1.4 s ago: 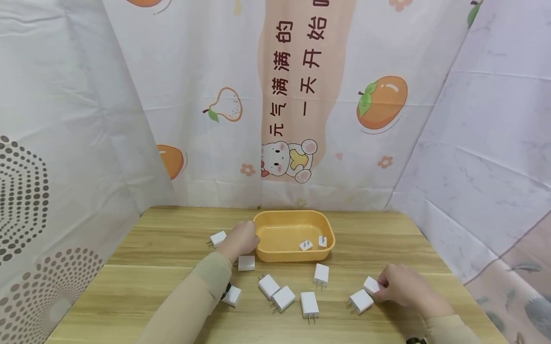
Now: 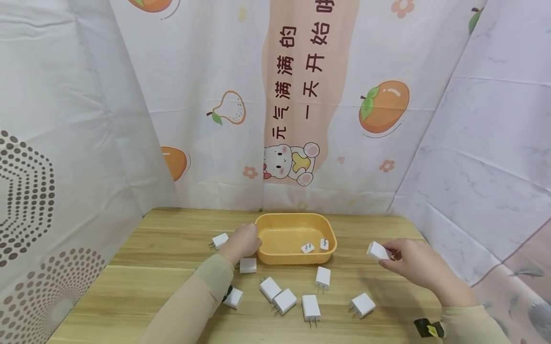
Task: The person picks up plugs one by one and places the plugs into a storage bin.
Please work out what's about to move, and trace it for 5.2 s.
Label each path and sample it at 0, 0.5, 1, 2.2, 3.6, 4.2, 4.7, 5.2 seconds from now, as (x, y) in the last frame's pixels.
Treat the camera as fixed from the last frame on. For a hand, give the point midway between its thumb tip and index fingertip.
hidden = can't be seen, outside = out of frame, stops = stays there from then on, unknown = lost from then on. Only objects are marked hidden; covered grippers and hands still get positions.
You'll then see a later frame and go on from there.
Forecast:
white plug: (378, 252) (374, 252) (366, 248) (329, 232) (324, 230) (321, 234) (320, 236) (315, 246)
right hand: (386, 260) (382, 259) (373, 255) (335, 238) (333, 238) (331, 242) (329, 244) (328, 238)

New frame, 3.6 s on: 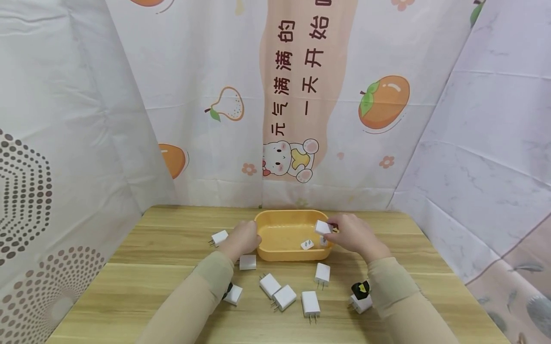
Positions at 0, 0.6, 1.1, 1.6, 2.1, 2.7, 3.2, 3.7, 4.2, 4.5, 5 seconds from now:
white plug: (324, 227) (320, 231) (319, 233) (315, 243) stops
right hand: (332, 236) (330, 239) (329, 241) (328, 235) (327, 235) (326, 236) (334, 238) (343, 246) (356, 253) (362, 257) (374, 261)

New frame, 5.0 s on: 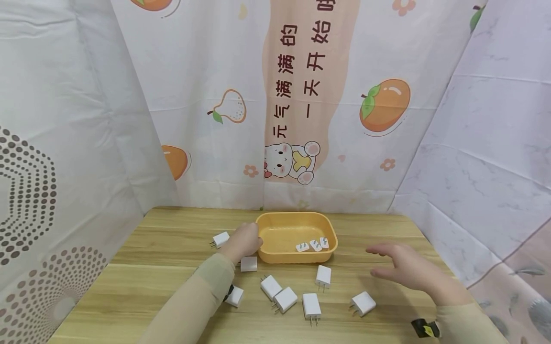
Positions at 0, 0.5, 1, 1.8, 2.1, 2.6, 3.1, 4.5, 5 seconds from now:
white plug: (363, 303) (363, 303) (363, 303) (363, 303) (362, 303) (360, 303) (360, 303) (361, 292) (364, 273)
right hand: (375, 263) (377, 267) (372, 276) (370, 301) (369, 305) (369, 308) (369, 307) (370, 296) (370, 278)

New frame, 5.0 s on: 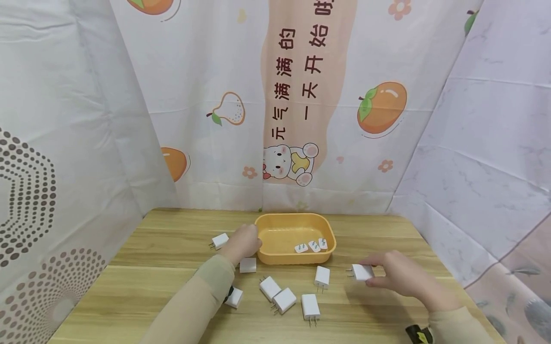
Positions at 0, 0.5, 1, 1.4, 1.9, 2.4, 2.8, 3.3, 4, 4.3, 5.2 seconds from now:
white plug: (362, 272) (364, 257) (361, 257) (355, 253) (345, 245) (338, 239) (335, 234) (330, 230) (329, 228) (329, 228) (307, 233)
right hand: (368, 278) (371, 264) (368, 262) (361, 258) (350, 249) (343, 245) (339, 239) (335, 235) (333, 233) stops

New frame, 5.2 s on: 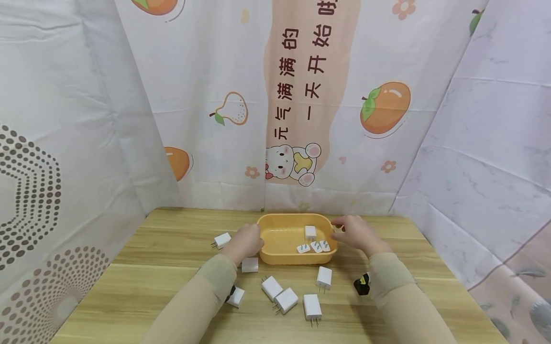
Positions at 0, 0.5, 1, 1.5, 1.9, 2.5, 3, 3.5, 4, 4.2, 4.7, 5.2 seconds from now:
right hand: (337, 231) (337, 232) (338, 230) (340, 233) (338, 240) (343, 242) (343, 251) (342, 262) (341, 275) (337, 276) (331, 279) (332, 284)

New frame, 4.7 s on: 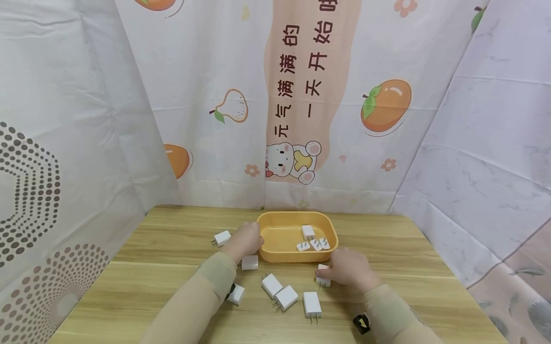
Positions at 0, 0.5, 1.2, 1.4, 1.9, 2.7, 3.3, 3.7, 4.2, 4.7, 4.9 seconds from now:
white plug: (323, 275) (321, 273) (318, 272) (318, 272) (317, 273) (317, 274) (318, 273) (321, 266) (333, 246) stops
right hand: (331, 277) (331, 282) (329, 284) (329, 285) (329, 285) (329, 285) (332, 282) (336, 274) (339, 253) stops

